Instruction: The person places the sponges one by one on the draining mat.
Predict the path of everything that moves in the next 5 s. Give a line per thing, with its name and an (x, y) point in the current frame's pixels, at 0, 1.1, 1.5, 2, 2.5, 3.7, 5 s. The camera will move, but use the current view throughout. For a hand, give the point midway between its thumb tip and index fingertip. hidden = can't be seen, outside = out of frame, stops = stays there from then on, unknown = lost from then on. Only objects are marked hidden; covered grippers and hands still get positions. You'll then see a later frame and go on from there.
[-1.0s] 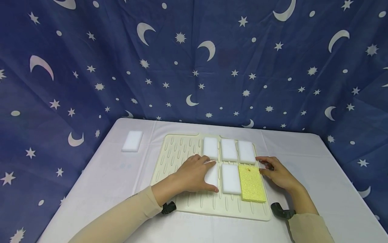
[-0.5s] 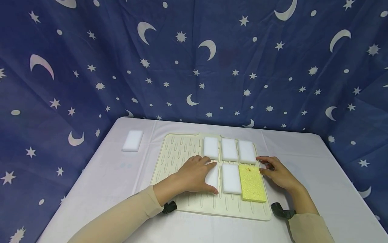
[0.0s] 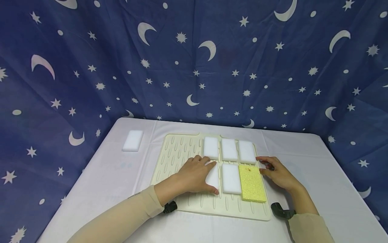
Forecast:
left hand: (216, 177) (205, 169) (194, 161) (179, 154) (166, 149) (144, 141) (141, 142)

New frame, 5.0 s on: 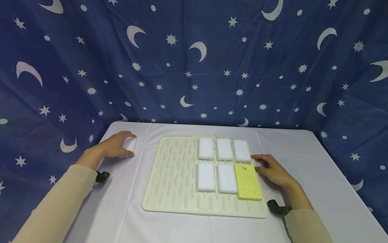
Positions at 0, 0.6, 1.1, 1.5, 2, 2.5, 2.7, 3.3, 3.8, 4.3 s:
white sponge: (127, 144) (126, 144) (128, 144) (135, 145) (145, 146) (155, 150) (159, 152) (172, 156) (180, 159) (182, 161)
left hand: (135, 145) (135, 145) (136, 145) (142, 145) (152, 147) (163, 151) (166, 152) (178, 157) (186, 161) (189, 162)

